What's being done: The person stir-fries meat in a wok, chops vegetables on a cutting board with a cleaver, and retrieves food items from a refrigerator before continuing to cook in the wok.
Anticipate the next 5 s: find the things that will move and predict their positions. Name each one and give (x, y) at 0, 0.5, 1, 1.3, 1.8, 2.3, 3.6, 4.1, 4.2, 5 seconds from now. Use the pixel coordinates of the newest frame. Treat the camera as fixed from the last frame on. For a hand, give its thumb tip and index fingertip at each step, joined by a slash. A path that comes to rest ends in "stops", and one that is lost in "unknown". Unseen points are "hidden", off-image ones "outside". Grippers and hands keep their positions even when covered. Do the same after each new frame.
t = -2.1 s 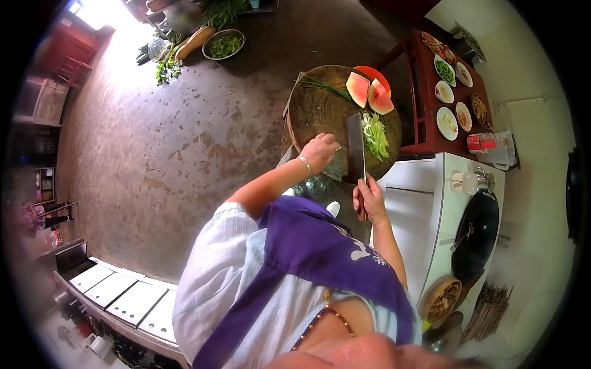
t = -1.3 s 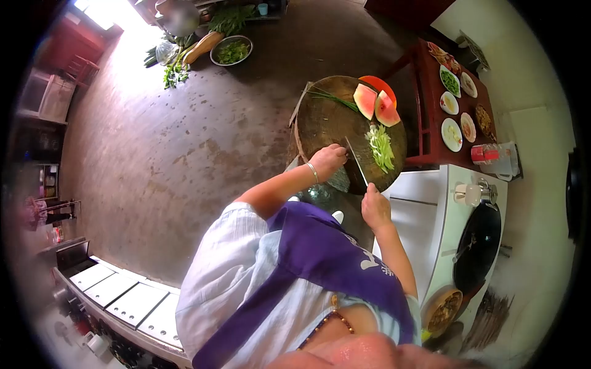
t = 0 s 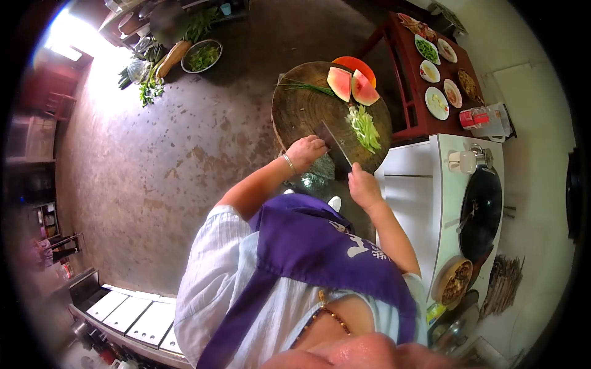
steel cleaver with wooden handle: (337, 149) (336, 152) (334, 154) (349, 155) (351, 172) (337, 164) (334, 126) (320, 122) (332, 132) (310, 115)
pale garlic slices: hidden hidden hidden (327, 143) (327, 143) (328, 141) (299, 124) (282, 126) (299, 122) (485, 198)
long metal wok spatula: (467, 218) (467, 218) (467, 218) (467, 218) (467, 218) (467, 218) (467, 218) (474, 223) (475, 224) (482, 230)
left hand: (314, 160)/(326, 150) (316, 158)/(324, 151) (315, 159)/(323, 152) (321, 141)/(321, 136) (312, 116)/(325, 126) (335, 146)/(326, 124) (294, 110)/(300, 113) (274, 111)/(282, 108) (294, 108)/(304, 103) (496, 194)/(489, 196)
right hand: (350, 175)/(355, 173) (350, 175)/(355, 173) (350, 175)/(355, 174) (356, 174)/(358, 176) (355, 190)/(354, 188) (340, 181)/(340, 183) (339, 148)/(342, 148) (331, 151)/(331, 143) (352, 155)/(351, 144) (468, 236)/(465, 238)

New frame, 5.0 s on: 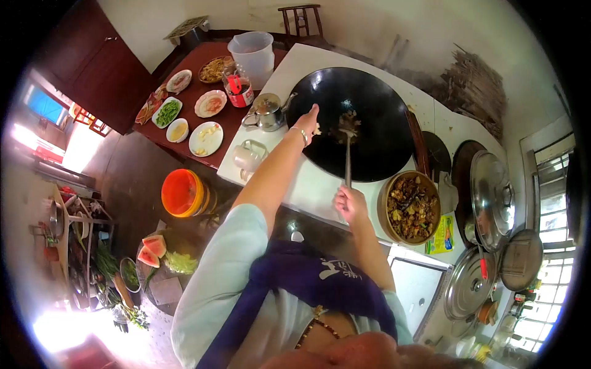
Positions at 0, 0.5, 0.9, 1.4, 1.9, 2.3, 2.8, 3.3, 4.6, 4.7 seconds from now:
long metal wok spatula: (348, 159) (346, 148) (332, 135) (327, 140) (321, 120) (375, 133) (376, 131) (391, 136) (366, 123) (379, 135)
white square plate: (167, 113) (167, 113) (167, 113) (167, 113) (161, 108) (175, 95) (294, 109) (331, 86) (300, 178) (299, 178)
pile of cut green beans: (167, 113) (167, 113) (167, 113) (167, 112) (160, 107) (174, 91) (297, 107) (362, 129) (331, 107) (332, 112)
left hand: (315, 107)/(317, 118) (351, 118)/(353, 112) (239, 71)/(242, 72) (162, 124)/(164, 126) (154, 121)/(156, 120) (159, 109)/(163, 106) (271, 108)/(271, 105) (314, 97)/(311, 90) (278, 186)/(276, 185) (276, 188)/(274, 186)
right hand: (343, 189)/(343, 195) (358, 191)/(355, 191) (344, 173)/(339, 174) (328, 181)/(343, 174) (325, 150)/(329, 149) (393, 127)/(396, 131) (384, 135)/(383, 136) (396, 126)/(394, 134) (389, 118)/(387, 125) (402, 115)/(400, 128)

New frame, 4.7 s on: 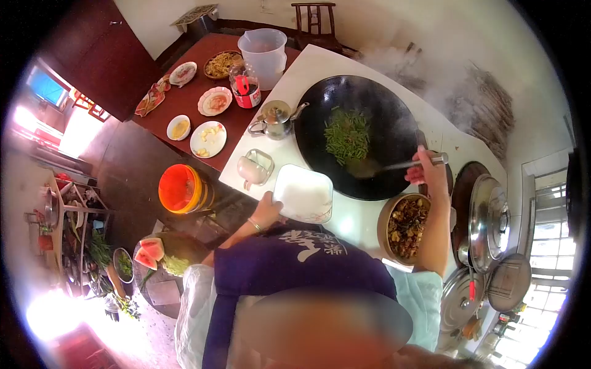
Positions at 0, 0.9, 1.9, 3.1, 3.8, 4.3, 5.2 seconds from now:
long metal wok spatula: (392, 166) (380, 171) (387, 144) (385, 159) (381, 147) (385, 151) (377, 156)
right hand: (418, 146)/(413, 157) (416, 151)/(408, 161) (392, 142)/(391, 142) (408, 148)/(404, 155) (397, 147)/(394, 149) (394, 148)/(394, 150) (387, 161)/(385, 163)

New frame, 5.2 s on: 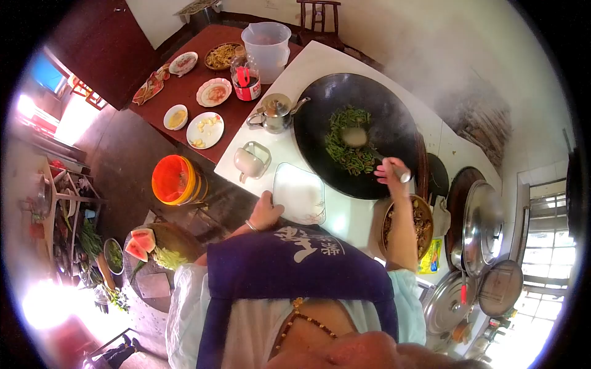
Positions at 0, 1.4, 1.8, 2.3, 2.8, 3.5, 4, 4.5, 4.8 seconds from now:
long metal wok spatula: (377, 155) (372, 147) (387, 168) (382, 176) (381, 143) (386, 134) (362, 168) (358, 166) (354, 181)
white square plate: (299, 194) (290, 195) (293, 194) (293, 191) (291, 194) (298, 188) (294, 191) (302, 188) (312, 181)
pile of cut green beans: (351, 141) (348, 133) (349, 140) (346, 137) (354, 129) (353, 130) (344, 139) (349, 135) (351, 136)
left hand: (281, 205)/(271, 198) (277, 207)/(268, 202) (278, 205)/(269, 202) (278, 205)/(269, 199) (272, 204)/(270, 198) (276, 202)/(275, 198) (272, 202)/(270, 198) (278, 199)/(279, 194) (283, 192)/(285, 185)
right hand: (386, 160)/(384, 162) (387, 149)/(385, 150) (413, 148)/(408, 157) (426, 155)/(418, 165) (399, 145)/(395, 146) (389, 133)/(390, 134) (374, 197)/(371, 193) (361, 200)/(356, 198) (356, 214)/(348, 209)

